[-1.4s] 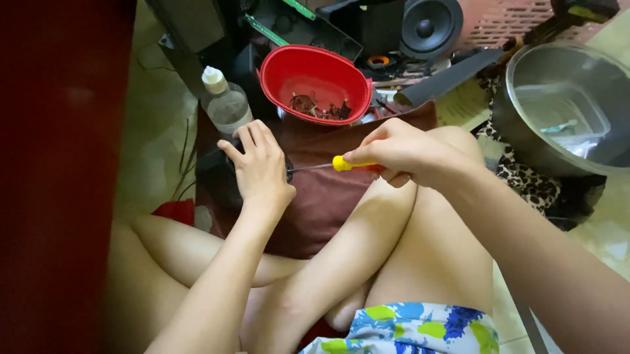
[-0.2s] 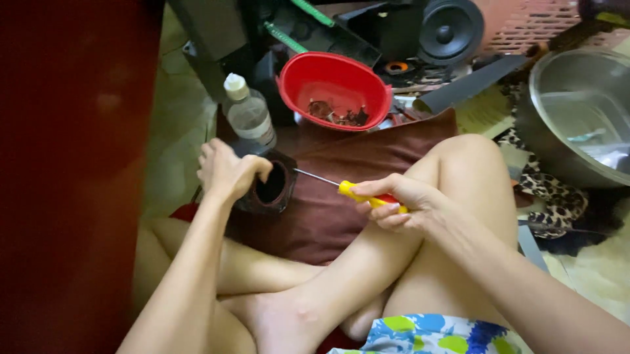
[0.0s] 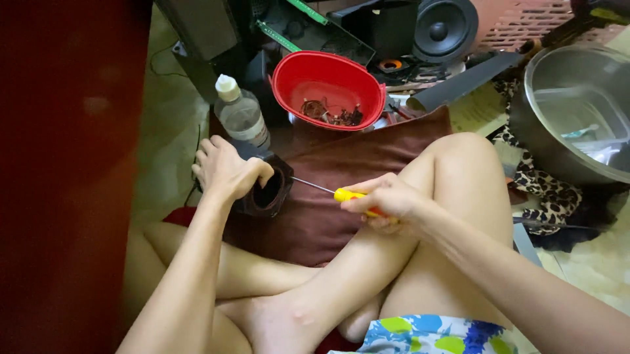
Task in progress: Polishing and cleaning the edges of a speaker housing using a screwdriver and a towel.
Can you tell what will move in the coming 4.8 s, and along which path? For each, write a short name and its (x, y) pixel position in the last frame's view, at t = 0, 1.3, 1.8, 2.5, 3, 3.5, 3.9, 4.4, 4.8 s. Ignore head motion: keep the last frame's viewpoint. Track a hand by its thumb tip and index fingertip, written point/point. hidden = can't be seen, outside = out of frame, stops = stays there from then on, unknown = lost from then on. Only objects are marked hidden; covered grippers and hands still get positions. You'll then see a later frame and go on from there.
yellow and red screwdriver: (346, 197) (341, 181) (342, 185) (338, 196) (346, 190) (339, 200) (344, 191) (337, 196) (343, 188)
right hand: (347, 208)/(343, 192) (363, 186)/(336, 172) (363, 171)/(349, 192) (369, 212)/(332, 191) (366, 184)/(359, 191) (362, 213)/(337, 188) (364, 182)/(353, 199) (356, 204)/(337, 189) (368, 174)/(356, 194)

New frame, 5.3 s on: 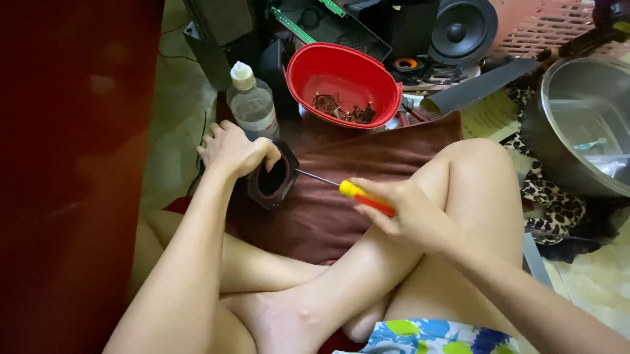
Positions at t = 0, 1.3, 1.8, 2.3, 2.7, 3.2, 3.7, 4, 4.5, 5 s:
yellow and red screwdriver: (349, 189) (349, 190) (349, 182) (349, 187) (351, 191) (349, 198) (351, 194) (342, 203) (347, 199) (353, 187)
left hand: (265, 168)/(230, 133) (263, 169)/(229, 131) (261, 169)/(228, 133) (264, 170)/(229, 135) (262, 174)/(230, 135) (263, 172)/(229, 135) (263, 174)/(233, 133) (258, 171)/(227, 135) (259, 175)/(234, 135) (260, 158)/(259, 171)
right hand: (355, 212)/(349, 183) (361, 209)/(362, 192) (360, 194)/(356, 183) (371, 169)/(360, 194) (359, 193)/(359, 201) (360, 179)/(354, 206) (359, 213)/(353, 190) (355, 229)/(344, 197) (348, 203)/(342, 201) (382, 200)/(354, 191)

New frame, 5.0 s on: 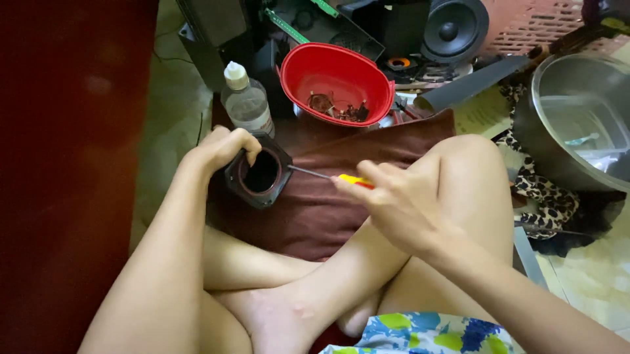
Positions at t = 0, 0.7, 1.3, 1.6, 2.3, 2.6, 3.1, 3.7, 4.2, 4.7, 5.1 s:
black speaker housing: (252, 169) (247, 164) (254, 168) (266, 178) (262, 168) (260, 167) (287, 184) (290, 187) (300, 195) (302, 195) (298, 199)
yellow and red screwdriver: (345, 180) (360, 202) (352, 197) (356, 198) (352, 177) (361, 174) (356, 159) hidden hidden hidden hidden
left hand: (251, 151)/(251, 164) (241, 165)/(246, 156) (254, 167)/(255, 164) (271, 176)/(240, 138) (262, 164)/(228, 134) (261, 156)/(228, 142) (272, 170)/(278, 159) (283, 229)/(257, 170) (313, 234)/(289, 165) stops
right hand: (374, 192)/(346, 183) (366, 216)/(358, 193) (356, 208)/(349, 190) (358, 197)/(354, 196) (361, 190)/(362, 164) (370, 183)/(374, 171) (367, 168)/(370, 156) (310, 227)/(288, 145) (325, 233)/(292, 155) (329, 230)/(291, 157) (313, 253)/(286, 156)

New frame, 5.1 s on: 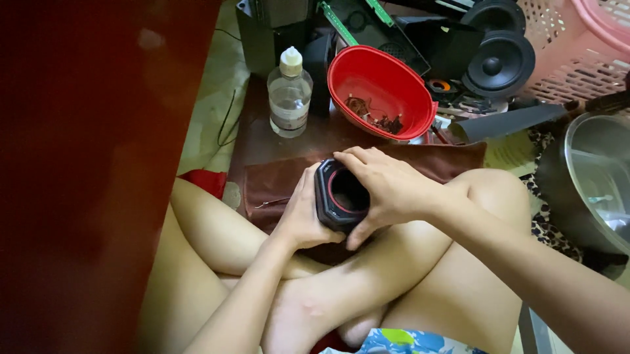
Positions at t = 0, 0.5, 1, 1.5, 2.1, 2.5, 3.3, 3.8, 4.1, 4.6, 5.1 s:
black speaker housing: (341, 199) (361, 165) (383, 154) (367, 171) (370, 154) (370, 164) (330, 155) (292, 169) (295, 191) (306, 186) (381, 181)
left hand: (342, 236)/(333, 166) (339, 211)/(283, 143) (393, 186)/(369, 103) (382, 206)/(355, 127) (381, 190)/(349, 112) (379, 193)/(339, 129) (338, 172)/(306, 132) (260, 181)/(273, 160) (243, 211)/(275, 173) (274, 203)/(286, 187) (378, 211)/(377, 135)
right hand: (351, 252)/(337, 155) (371, 159)/(376, 111) (407, 136)/(378, 141) (398, 141)/(371, 145) (404, 150)/(375, 154) (412, 144)/(377, 147) (390, 167)/(372, 170) (337, 167)/(354, 177) (340, 170)/(344, 173) (402, 112)/(381, 123) (385, 176)/(370, 176)

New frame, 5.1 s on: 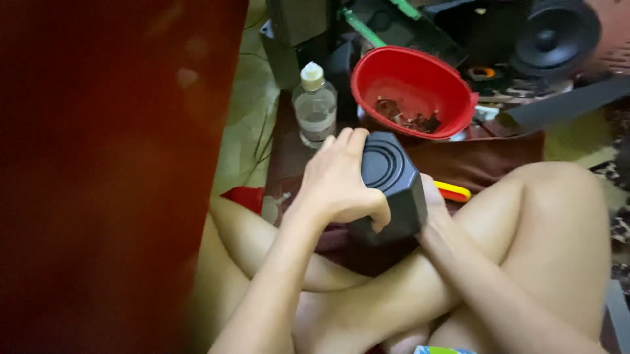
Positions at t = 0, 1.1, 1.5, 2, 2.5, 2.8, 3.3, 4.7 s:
black speaker housing: (386, 187) (379, 173) (361, 145) (387, 149) (315, 141) (316, 154) (326, 169) (311, 237)
left hand: (373, 225)/(367, 144) (365, 202)/(345, 130) (358, 180)/(320, 103) (375, 184)/(349, 106) (286, 182)/(295, 123) (272, 193)/(296, 145) (277, 203)/(304, 159) (335, 204)/(334, 193)
right hand: (395, 178)/(380, 180) (399, 168)/(372, 170) (394, 170)/(362, 171) (391, 182)/(358, 185) (432, 159)/(399, 160) (427, 161)/(394, 170) (416, 161)/(389, 173) (348, 213)/(354, 196)

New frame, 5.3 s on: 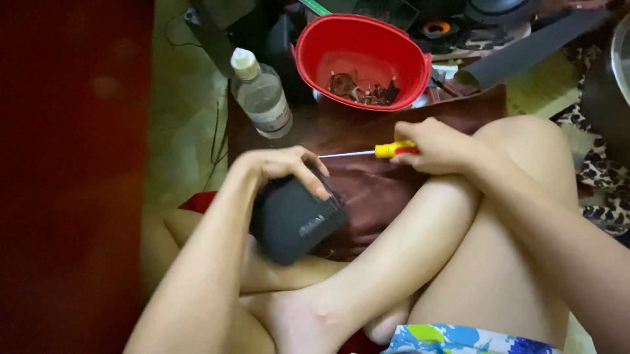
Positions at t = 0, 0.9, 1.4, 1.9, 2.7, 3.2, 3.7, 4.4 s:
black speaker housing: (297, 213) (276, 204) stops
yellow and red screwdriver: (384, 150) (425, 155) (409, 164) (408, 164) (406, 166) (403, 178) (410, 185) (406, 183)
left hand: (319, 202)/(325, 184) (289, 194)/(309, 181) (293, 200)/(310, 188) (290, 200)/(309, 188) (291, 201)/(308, 188) (292, 197)/(306, 186) (298, 200)/(309, 189) (296, 201)/(309, 189)
right hand: (401, 164)/(401, 144) (427, 179)/(403, 166) (421, 185)/(397, 175) (420, 186)/(396, 176) (416, 186)/(394, 178) (418, 184)/(417, 190) (421, 196)/(415, 196) (430, 199)/(418, 191)

